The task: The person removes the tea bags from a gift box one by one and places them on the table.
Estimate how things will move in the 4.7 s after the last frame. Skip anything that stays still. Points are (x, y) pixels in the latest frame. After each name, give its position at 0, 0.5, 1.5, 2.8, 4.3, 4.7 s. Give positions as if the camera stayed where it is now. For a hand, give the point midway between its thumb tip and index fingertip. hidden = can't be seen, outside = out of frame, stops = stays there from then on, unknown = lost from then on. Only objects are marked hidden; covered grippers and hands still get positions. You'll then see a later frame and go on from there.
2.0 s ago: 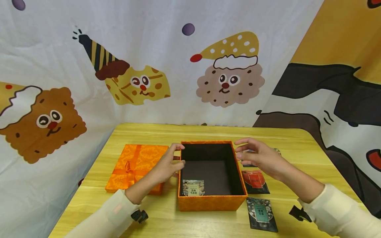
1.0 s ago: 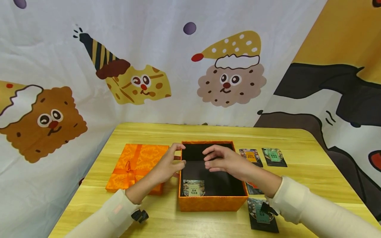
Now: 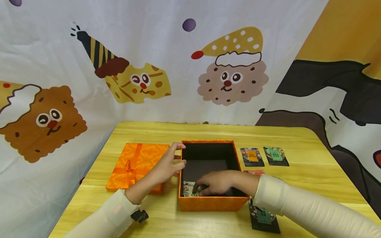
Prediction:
pale yellow tea bag: (191, 189) (193, 188) (205, 174) (253, 163) (288, 184) (288, 187)
right hand: (197, 194) (199, 191) (202, 166) (249, 151) (282, 172) (284, 175)

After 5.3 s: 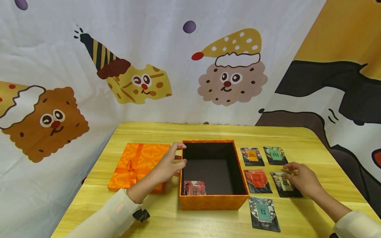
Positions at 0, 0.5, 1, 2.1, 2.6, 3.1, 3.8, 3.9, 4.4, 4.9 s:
pale yellow tea bag: (286, 184) (283, 176) stops
right hand: (285, 173) (278, 170) (272, 166) (241, 155) (221, 160) (201, 169) (198, 194) (198, 196) (201, 195) (199, 182)

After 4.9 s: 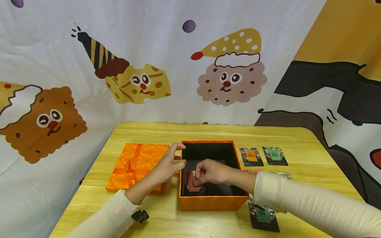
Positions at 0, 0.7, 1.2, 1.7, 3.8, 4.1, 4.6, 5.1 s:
pinkish red tea bag: (194, 183) (198, 180) (203, 176) (216, 167) hidden hidden (307, 219) (305, 220)
right hand: (198, 183) (195, 174) (199, 169) (211, 157) unknown

